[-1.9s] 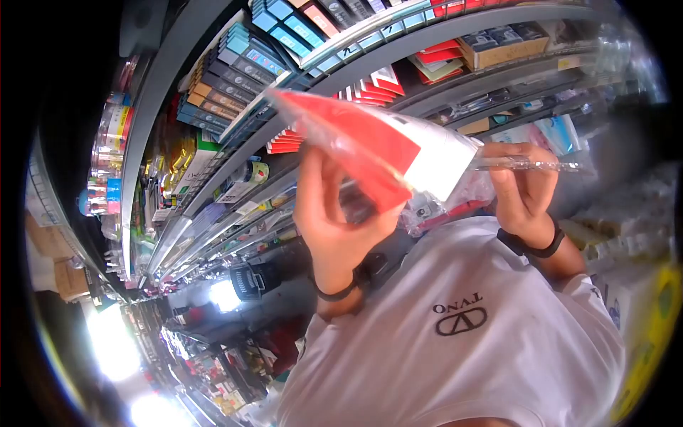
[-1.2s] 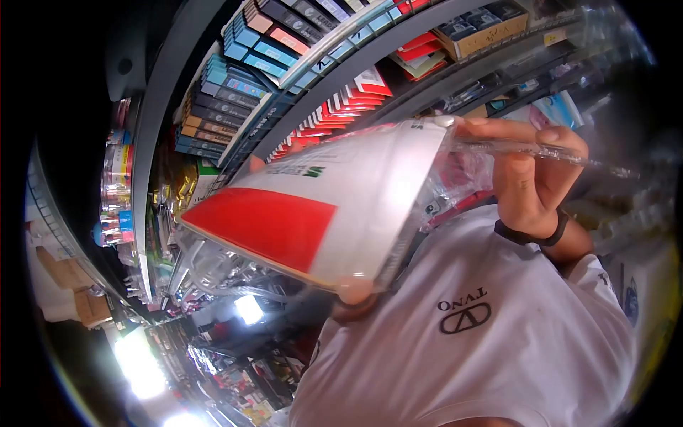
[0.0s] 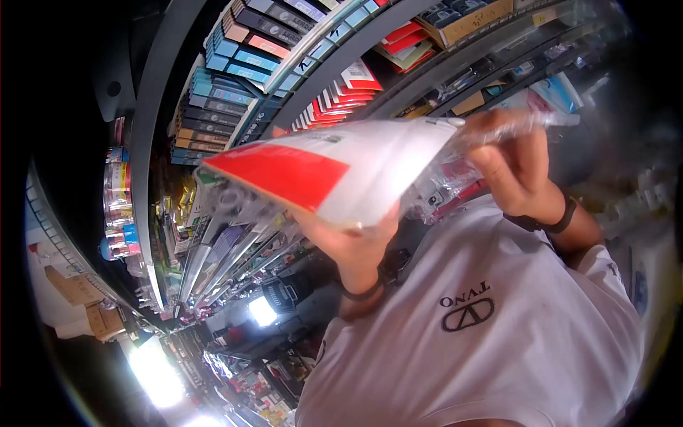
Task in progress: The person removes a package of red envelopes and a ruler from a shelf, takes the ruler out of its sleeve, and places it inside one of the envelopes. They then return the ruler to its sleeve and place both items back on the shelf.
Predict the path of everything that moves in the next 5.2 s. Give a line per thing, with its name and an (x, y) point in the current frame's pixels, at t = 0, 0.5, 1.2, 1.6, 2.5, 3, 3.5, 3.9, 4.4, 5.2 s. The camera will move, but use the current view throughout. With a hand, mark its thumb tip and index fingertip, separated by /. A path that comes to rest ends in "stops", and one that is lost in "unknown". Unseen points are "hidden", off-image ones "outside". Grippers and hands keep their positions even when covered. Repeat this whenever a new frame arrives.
red and white envelope package: (341, 171) (346, 179) (350, 164) (364, 147) (382, 136) (402, 128) (413, 130) (419, 134) (414, 147) (415, 150)
clear ruler in plastic sleeve: (507, 128) (513, 136) (511, 109) (501, 102) (419, 132) (427, 122) hidden hidden hidden hidden
left hand: (391, 194)/(269, 159) (398, 214)/(292, 160) (395, 213)/(297, 156) (374, 180)/(312, 141) (402, 136)/(358, 130) (428, 143)/(370, 127) (428, 145)/(382, 123) (409, 159)/(383, 128) (409, 165)/(407, 151) (405, 170)/(403, 155)
right hand: (472, 159)/(479, 129) (504, 161)/(494, 122) (540, 101)/(519, 76) (529, 99)/(510, 73) (428, 148)/(427, 131) (432, 142)/(437, 128) (427, 139)/(426, 133) (443, 141)/(429, 135) (444, 160)/(427, 151) (445, 155)/(434, 141)

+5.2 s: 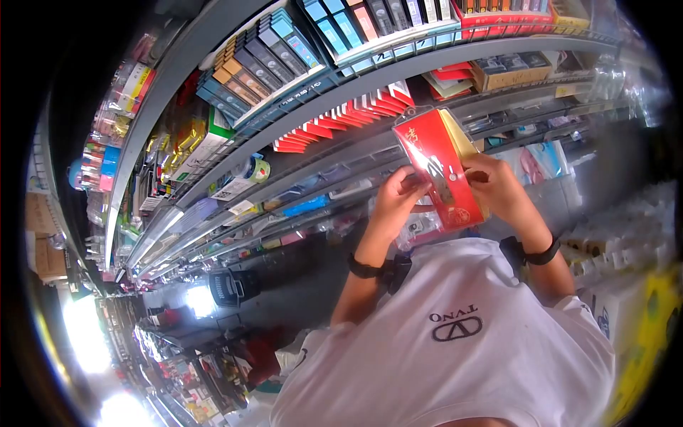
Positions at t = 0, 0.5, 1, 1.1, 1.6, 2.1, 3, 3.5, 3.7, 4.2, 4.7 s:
red and white envelope package: (441, 169) (444, 173) (433, 167) (431, 166) (436, 168) (426, 173) (443, 176) (444, 181) (439, 183) (429, 177) (446, 182)
left hand: (428, 184)/(428, 171) (427, 185)/(427, 170) (419, 182)/(418, 167) (417, 181)/(416, 166) (420, 181)/(418, 166) (429, 185)/(425, 170) (431, 197)/(431, 188) (441, 205)/(435, 199) (440, 202)/(435, 195) (378, 176)/(378, 162) (391, 181)/(391, 177)
right hand: (466, 181)/(459, 166) (471, 183)/(461, 157) (469, 185)/(459, 172) (468, 188)/(459, 172) (467, 195)/(461, 181) (466, 180)/(461, 180) (453, 190)/(450, 177) (453, 191)/(454, 181) (454, 193)/(455, 183) (485, 165)/(478, 162) (501, 153)/(492, 163)

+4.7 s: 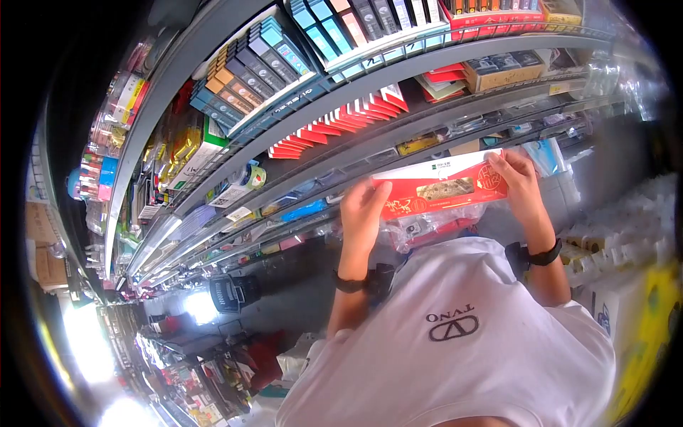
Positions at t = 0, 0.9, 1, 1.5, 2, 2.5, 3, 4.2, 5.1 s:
red and white envelope package: (440, 185) (391, 162) (398, 163) (416, 177) (392, 156) (413, 135) (413, 109) (396, 100) (401, 96)
red and white envelope package: (445, 74) (445, 74) (445, 74) (445, 74) (445, 74) (445, 74) (445, 74) (443, 81) (467, 88)
left hand: (385, 185)/(385, 181) (392, 168)/(388, 152) (399, 171)/(395, 153) (360, 178)/(361, 170) (351, 188)/(346, 170) (413, 185)/(389, 147) (417, 141)/(404, 113) (399, 112)/(386, 94) (401, 127)/(395, 112)
right hand: (494, 154)/(486, 164) (461, 163)/(462, 147) (457, 168)/(454, 156) (469, 164)/(475, 169) (475, 155)/(472, 144) (437, 208)/(429, 155) (432, 144)/(423, 115) (433, 80)/(434, 65) (492, 115)/(484, 101)

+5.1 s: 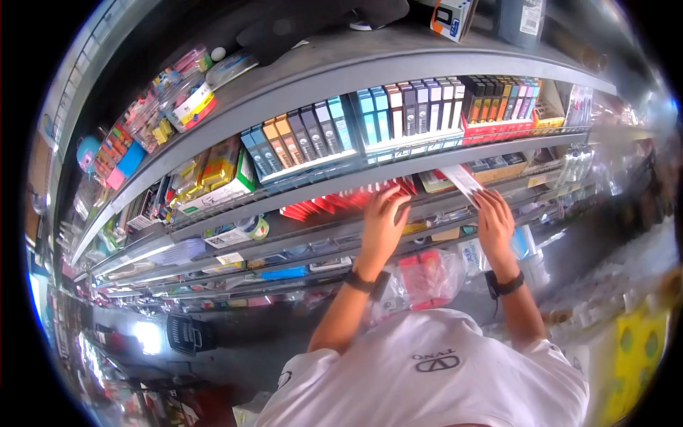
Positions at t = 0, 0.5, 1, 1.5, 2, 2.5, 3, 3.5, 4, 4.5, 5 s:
red and white envelope package: (463, 183) (450, 239) (419, 253) (407, 253) (411, 262) (419, 252) (424, 259) (424, 263) (430, 256) (431, 265) (399, 255)
left hand: (407, 210)/(406, 196) (408, 253)/(403, 231) (396, 258)/(394, 248) (410, 269)/(403, 270) (399, 265)/(402, 254) (418, 269)/(393, 237) (426, 267)/(412, 241) (408, 270)/(409, 252) (438, 274)/(413, 243) (421, 272)/(422, 266) (392, 263)/(391, 255)
right hand: (482, 206)/(479, 195) (493, 239)/(490, 237) (445, 262)/(447, 239) (432, 263)/(429, 244) (443, 252)/(440, 248) (438, 275)/(431, 267) (440, 278)/(439, 261) (452, 264)/(453, 254) (434, 271)/(433, 261) (439, 265)/(432, 259) (472, 248)/(467, 247)

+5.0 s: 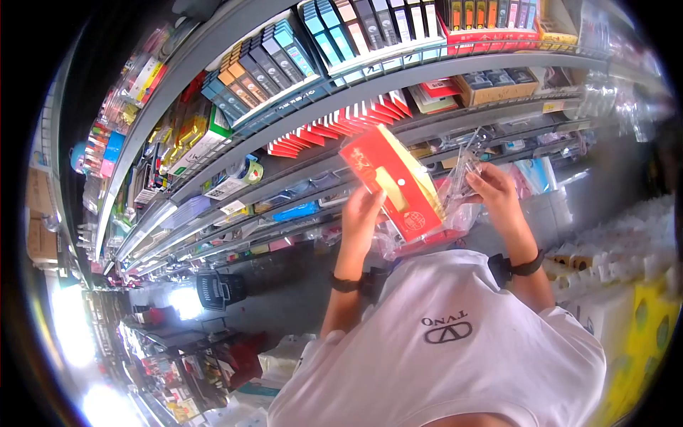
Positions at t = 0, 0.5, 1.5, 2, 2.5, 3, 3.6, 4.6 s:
red and white envelope package: (393, 184) (383, 195) (421, 192) (387, 192) (402, 189) (419, 181) (389, 187) (428, 198)
clear ruler in plastic sleeve: (462, 174) (473, 173) (452, 180) (465, 155) (440, 166) (444, 166) (469, 155) (446, 180)
left hand: (381, 193)/(381, 184) (369, 194)/(354, 170) (420, 195)/(418, 192) (380, 188)/(381, 188) (399, 190)/(397, 190) (419, 194)/(415, 190) (384, 182)/(384, 182) (427, 211)/(422, 200)
right hand: (471, 176)/(467, 174) (487, 171)/(479, 168) (452, 185)/(452, 177) (463, 164)/(462, 160) (441, 182)/(441, 174) (433, 181)/(442, 175) (455, 172)/(462, 162) (424, 186)/(445, 173)

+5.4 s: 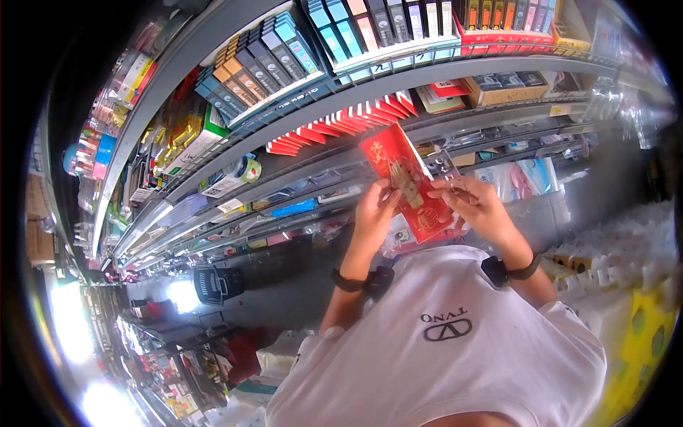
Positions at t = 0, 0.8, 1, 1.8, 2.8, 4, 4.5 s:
red and white envelope package: (408, 184) (432, 203) (433, 203) (432, 205) (392, 197) (384, 197) (414, 205)
clear ruler in plastic sleeve: (446, 181) (454, 179) (459, 177) (454, 180) (487, 174) (490, 188) (440, 193)
left hand: (398, 192)/(398, 182) (421, 207)/(424, 201) (422, 207)/(425, 204) (425, 209)/(424, 206) (380, 195)/(380, 194) (372, 196)/(373, 195) (409, 206)/(405, 207)
right hand: (448, 196)/(437, 185) (440, 191)/(443, 178) (447, 185)/(448, 176) (444, 193)/(442, 182) (501, 157)/(476, 160) (492, 200)/(498, 195) (448, 191)/(440, 178)

